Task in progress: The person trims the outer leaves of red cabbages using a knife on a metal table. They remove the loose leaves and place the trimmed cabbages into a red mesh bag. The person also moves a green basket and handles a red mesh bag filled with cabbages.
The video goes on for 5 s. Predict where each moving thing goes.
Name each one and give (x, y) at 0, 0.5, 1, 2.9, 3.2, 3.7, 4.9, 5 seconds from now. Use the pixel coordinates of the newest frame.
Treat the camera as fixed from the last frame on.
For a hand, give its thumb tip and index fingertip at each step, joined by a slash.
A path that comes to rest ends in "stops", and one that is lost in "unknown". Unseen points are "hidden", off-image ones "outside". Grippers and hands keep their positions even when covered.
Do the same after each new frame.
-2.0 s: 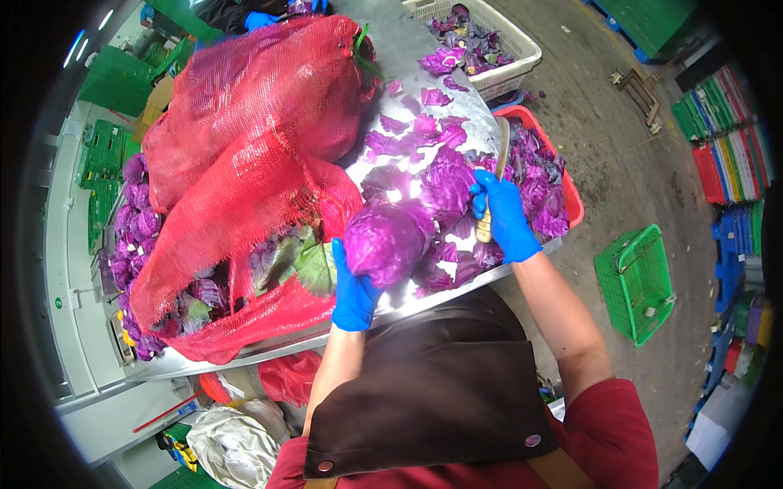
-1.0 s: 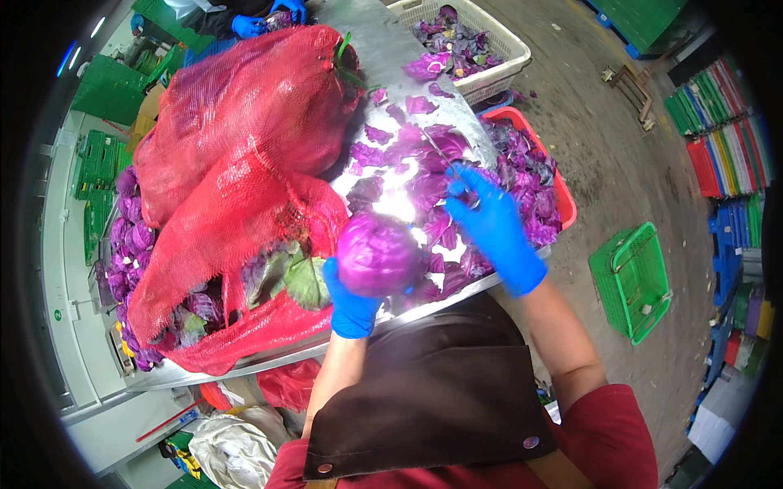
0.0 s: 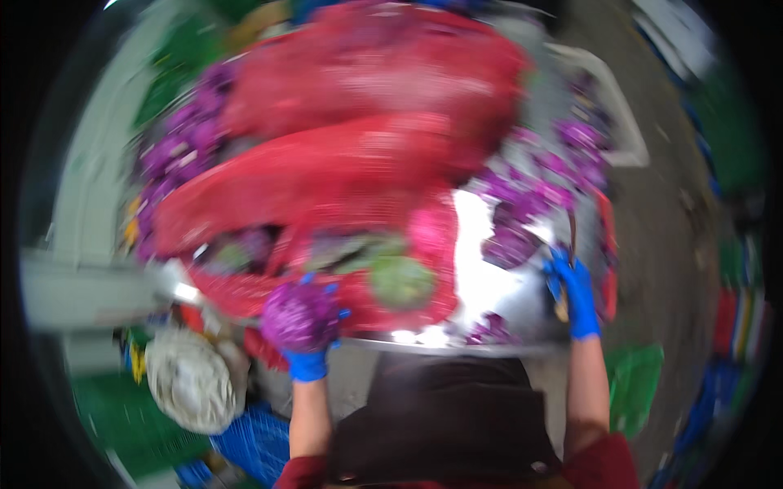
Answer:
peeled red cabbage: (300, 317) (150, 251) (149, 208) hidden hidden hidden hidden hidden
curved knife with wooden handle: (571, 257) (567, 263) (528, 289) hidden hidden hidden hidden hidden
red basket of cabbage leaves: (606, 251) (606, 251) (606, 251) (606, 251) (606, 251) (614, 274) (568, 274) (562, 279)
left hand: (291, 310)/(299, 281) (136, 258)/(144, 241) (154, 189)/(152, 183) (625, 271)/(621, 259) (552, 317)/(551, 318) (583, 345)/(578, 332) (576, 216)/(573, 207) (571, 201)/(569, 198)
right hand: (560, 260)/(556, 251) (566, 268)/(567, 265) (508, 299)/(517, 289) (600, 325)/(602, 319) (582, 332)/(577, 334) (592, 348)/(583, 348) (584, 347)/(573, 342) (579, 353)/(573, 352)

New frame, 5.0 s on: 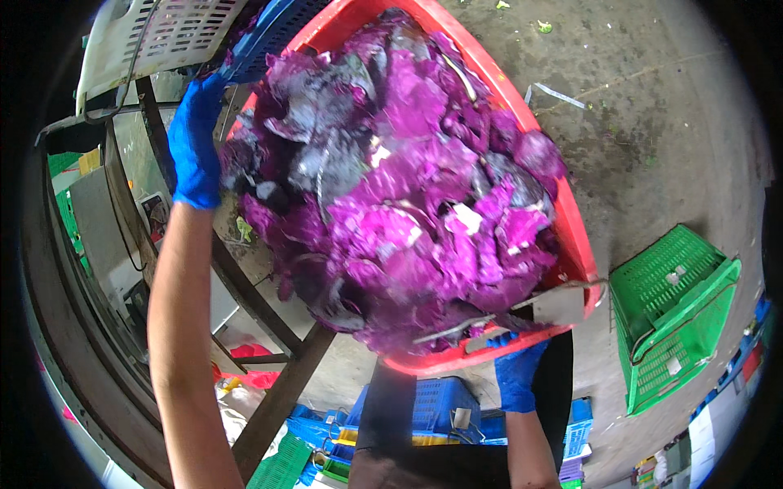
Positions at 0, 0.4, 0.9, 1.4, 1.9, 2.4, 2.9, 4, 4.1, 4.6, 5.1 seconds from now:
red basket of cabbage leaves: (410, 189) (418, 197) (402, 192) (413, 184) (372, 182) stops
green plastic basket: (673, 315) (673, 315) (673, 315) (673, 315) (666, 317) (678, 327) (687, 382) (335, 277) (365, 243) (354, 256) (383, 204)
left hand: (197, 91)/(214, 75) (296, 64)/(316, 81) (284, 106)/(292, 99) (295, 134)/(265, 103) (674, 337)/(685, 323) (701, 323)/(693, 322) outside (497, 455)/(519, 461) (502, 438)/(522, 429) (386, 448)/(385, 435) (406, 423)/(415, 410)
right hand: (529, 328)/(522, 319) (547, 351)/(526, 343) (536, 336)/(514, 330) (541, 338)/(528, 332) (652, 388)/(658, 387) (663, 400)/(660, 401) (723, 412)/(715, 419) unknown

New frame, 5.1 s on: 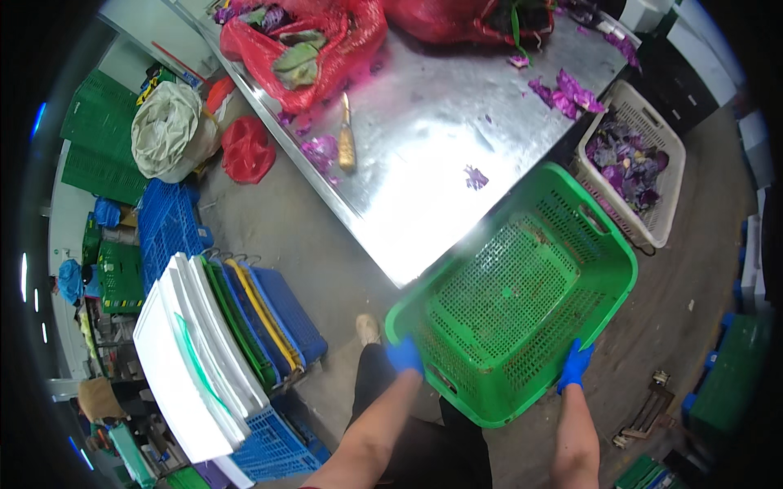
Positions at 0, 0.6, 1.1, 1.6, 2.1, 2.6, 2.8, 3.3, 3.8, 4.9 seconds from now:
curved knife with wooden handle: (346, 128) (346, 128) (355, 108) (363, 57) outside (267, 26) (268, 34) (311, 27) (419, 132) (408, 133)
green plastic basket: (514, 293) (535, 289) stops
open red mesh bag of cabbages: (303, 46) (303, 46) (303, 46) (303, 46) (306, 31) (305, 40) stops
red cabbage with dusky outer leaves: hidden hidden (251, 12) (251, 12) (251, 12) (262, 29) (257, 38) (280, 10) (380, 76) (393, 74)
left hand: (407, 336)/(403, 336) (280, 320)/(285, 322) (241, 185)/(248, 182) (262, 27)/(268, 24) (233, 40)/(236, 37) (249, 35)/(256, 34) (245, 40)/(248, 40) (254, 15)/outside (386, 81)/(397, 46) (406, 67)/(413, 62)
right hand: (577, 341)/(589, 337) (387, 150)/(414, 133) (360, 140)/(382, 136) (361, 93)/(370, 93) outside (258, 34)/(265, 37) (256, 42)/(258, 52) (307, 42)/(314, 54) (398, 158)/(418, 162) (396, 143)/(405, 154)

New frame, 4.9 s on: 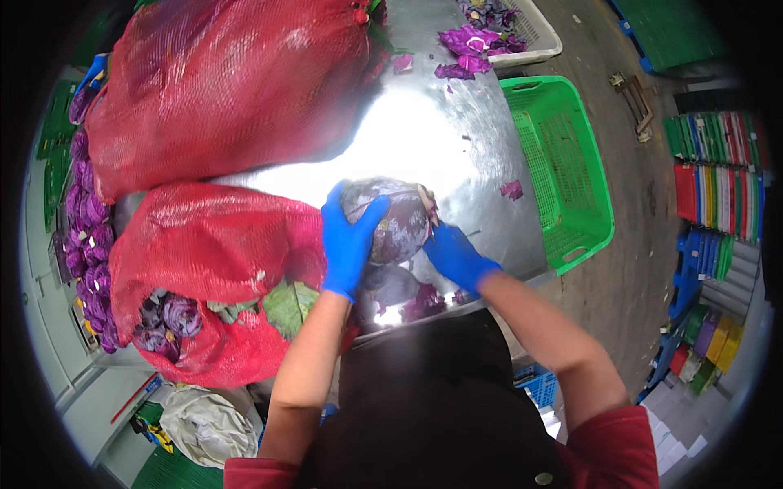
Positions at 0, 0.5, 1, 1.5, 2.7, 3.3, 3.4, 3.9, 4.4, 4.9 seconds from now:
curved knife with wooden handle: (433, 226) (467, 253) (458, 230) (434, 232) (446, 229) (436, 224) (431, 229) (482, 206) (445, 215) (464, 174)
red cabbage with dusky outer leaves: (385, 221) (411, 252) (406, 263) (409, 248) (407, 261) (415, 244) (414, 243) (412, 252) (413, 235) (413, 237)
left hand: (378, 202)/(343, 184) (429, 254)/(366, 203) (408, 261)/(379, 214) (431, 261)/(378, 205) (403, 273)/(376, 207) (445, 249)/(388, 195) (444, 251)/(389, 195) (425, 271)/(385, 208) (436, 241)/(377, 184) (426, 260)/(374, 205)
right hand: (425, 237)/(433, 232) (456, 257)/(465, 215) (446, 236)/(463, 200) (431, 248)/(444, 211) (424, 240)/(439, 193) (433, 238)/(454, 209) (432, 240)/(451, 213) (463, 206)/(481, 200) (437, 228)/(460, 186) (448, 176)/(465, 175)

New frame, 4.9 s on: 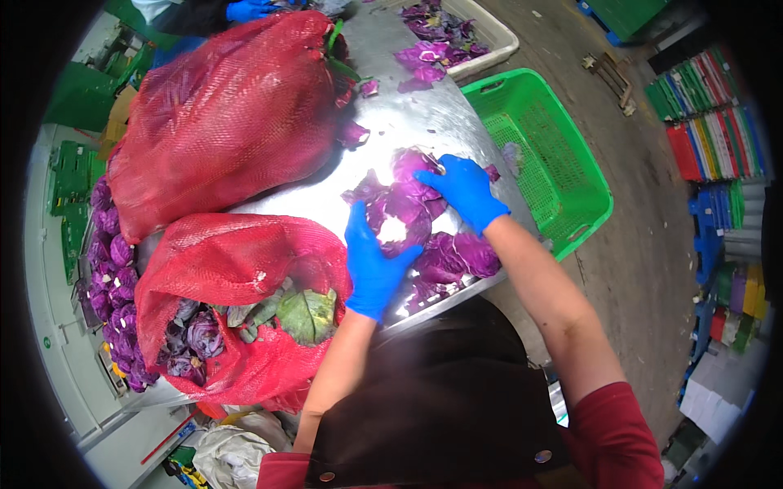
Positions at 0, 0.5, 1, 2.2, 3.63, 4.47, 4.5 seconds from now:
curved knife with wooden handle: (440, 169) (436, 201) (423, 199) (442, 201) (433, 204) (441, 168) (439, 178)
red cabbage with dusky outer leaves: (396, 224) (404, 222) (404, 212) (418, 193) (420, 216) (426, 220) (426, 219)
left hand: (417, 248)/(361, 203) (397, 243)/(349, 204) (437, 222)/(384, 177) (442, 202)/(388, 164) (439, 226)/(405, 182) (425, 234)/(394, 174) (424, 235)/(394, 176)
right hand: (424, 172)/(444, 171) (414, 207)/(421, 181) (431, 207)/(437, 186) (450, 210)/(457, 169) (429, 224)/(415, 188) (421, 181)/(423, 157) (419, 197)/(421, 163)

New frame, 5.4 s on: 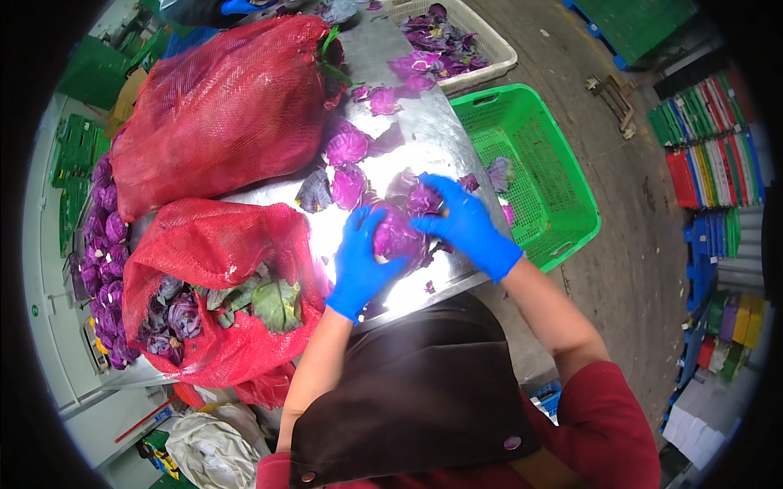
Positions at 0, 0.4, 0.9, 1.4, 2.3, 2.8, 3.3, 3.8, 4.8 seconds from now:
curved knife with wooden handle: (442, 210) (411, 220) (439, 217) (434, 227) (434, 198) (515, 154) (404, 221) (395, 221) (385, 221)
red cabbage with dusky outer leaves: (398, 235) (399, 236) (400, 234) (405, 236) (368, 273) (353, 255) (370, 236) (382, 231) (379, 240)
bunch of large purple cabbage leaves: hidden hidden hidden (456, 218) (415, 237) (484, 198) (486, 190) stops
left hand: (406, 258)/(383, 213) (408, 250)/(389, 212) (408, 253)/(392, 213) (409, 257)/(400, 204) (381, 289)/(347, 256) (323, 256)/(360, 236) (374, 260)/(327, 223) (410, 232)/(370, 196) (394, 250)/(366, 202)
right hand: (416, 221)/(425, 180) (407, 241)/(392, 211) (421, 231)/(424, 200) (421, 244)/(424, 208) (427, 218)/(428, 209) (507, 169)/(512, 144) (384, 236)/(383, 203) (401, 234)/(406, 202) (377, 237)/(365, 202)

